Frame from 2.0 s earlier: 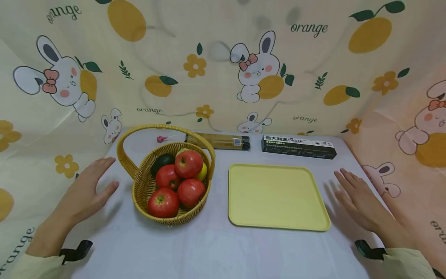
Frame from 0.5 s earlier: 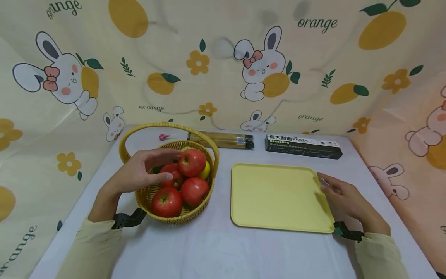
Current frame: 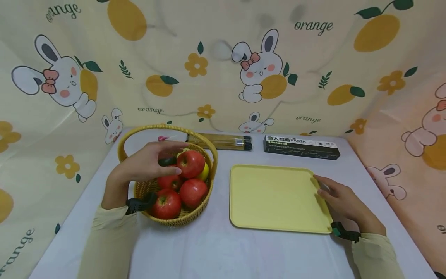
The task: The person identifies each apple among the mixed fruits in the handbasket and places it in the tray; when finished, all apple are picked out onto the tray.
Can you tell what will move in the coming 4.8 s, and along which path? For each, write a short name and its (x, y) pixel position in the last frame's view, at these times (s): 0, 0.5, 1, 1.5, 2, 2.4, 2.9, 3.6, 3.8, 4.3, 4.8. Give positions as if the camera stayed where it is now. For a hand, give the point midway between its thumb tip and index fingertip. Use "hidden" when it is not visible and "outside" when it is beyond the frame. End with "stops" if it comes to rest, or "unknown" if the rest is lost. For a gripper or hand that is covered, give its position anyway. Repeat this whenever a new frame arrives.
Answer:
red apple: (191, 164) (191, 164) (191, 164) (194, 163) (198, 164) (186, 161) (211, 178) (296, 184) (301, 180) (304, 180) (305, 183)
left hand: (190, 160) (197, 163) (197, 164) (201, 164) (203, 163) (193, 161) (218, 175) (303, 181) (308, 178) (310, 178) (309, 181)

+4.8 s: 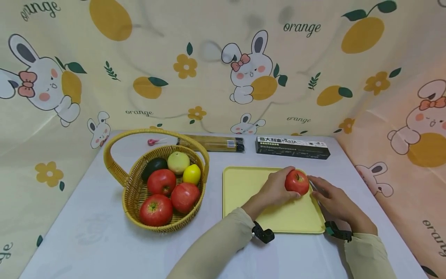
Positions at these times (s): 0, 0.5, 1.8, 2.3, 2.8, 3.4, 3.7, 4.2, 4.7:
red apple: (185, 198) (185, 198) (185, 198) (186, 196) (189, 195) (190, 195) (189, 195) (188, 192) (190, 185)
left hand: (301, 181) (303, 178) (203, 192) (196, 198) (195, 198) (195, 198) (196, 198) (196, 193) (202, 186)

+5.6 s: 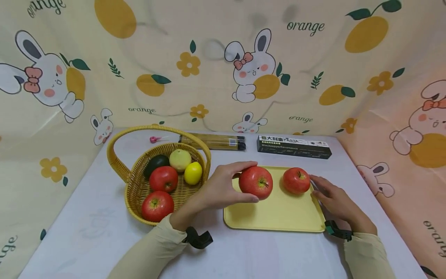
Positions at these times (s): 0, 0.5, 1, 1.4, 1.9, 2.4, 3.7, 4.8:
red apple: (256, 183) (277, 177) (271, 180) (267, 179) stops
red apple: (157, 207) (157, 207) (157, 207) (157, 207) (157, 207) (157, 207) (157, 207) (177, 204)
left hand: (262, 181) (283, 174) (277, 179) (273, 177) (271, 175) (276, 171) (169, 200) (184, 203)

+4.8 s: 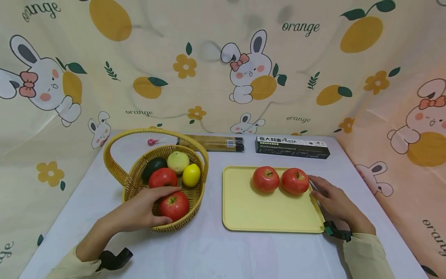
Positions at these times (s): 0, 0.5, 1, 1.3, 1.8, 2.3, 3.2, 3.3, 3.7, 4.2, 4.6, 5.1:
red apple: (174, 206) (177, 205) (177, 197) (190, 195) (229, 201) (267, 208) (301, 211) (303, 212) (309, 212) (305, 213) stops
left hand: (182, 206) (185, 204) (186, 196) (198, 195) (238, 199) (277, 206) (309, 207) (311, 208) (317, 212) (303, 210) (268, 209) (196, 195)

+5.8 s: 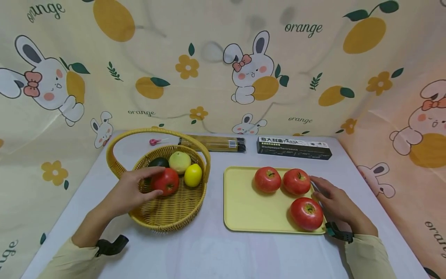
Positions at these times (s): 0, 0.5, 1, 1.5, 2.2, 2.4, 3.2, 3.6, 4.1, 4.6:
red apple: (165, 182) (169, 183) (171, 184) (185, 188) (227, 203) (239, 206) (266, 212) (272, 212) stops
left hand: (169, 181) (175, 183) (179, 184) (192, 187) (235, 201) (246, 204) (273, 208) (280, 208) (268, 207) (184, 186)
right hand: (312, 186) (311, 186) (312, 186) (312, 186) (312, 186) (312, 186) (312, 186) (312, 186) (312, 186) (327, 178)

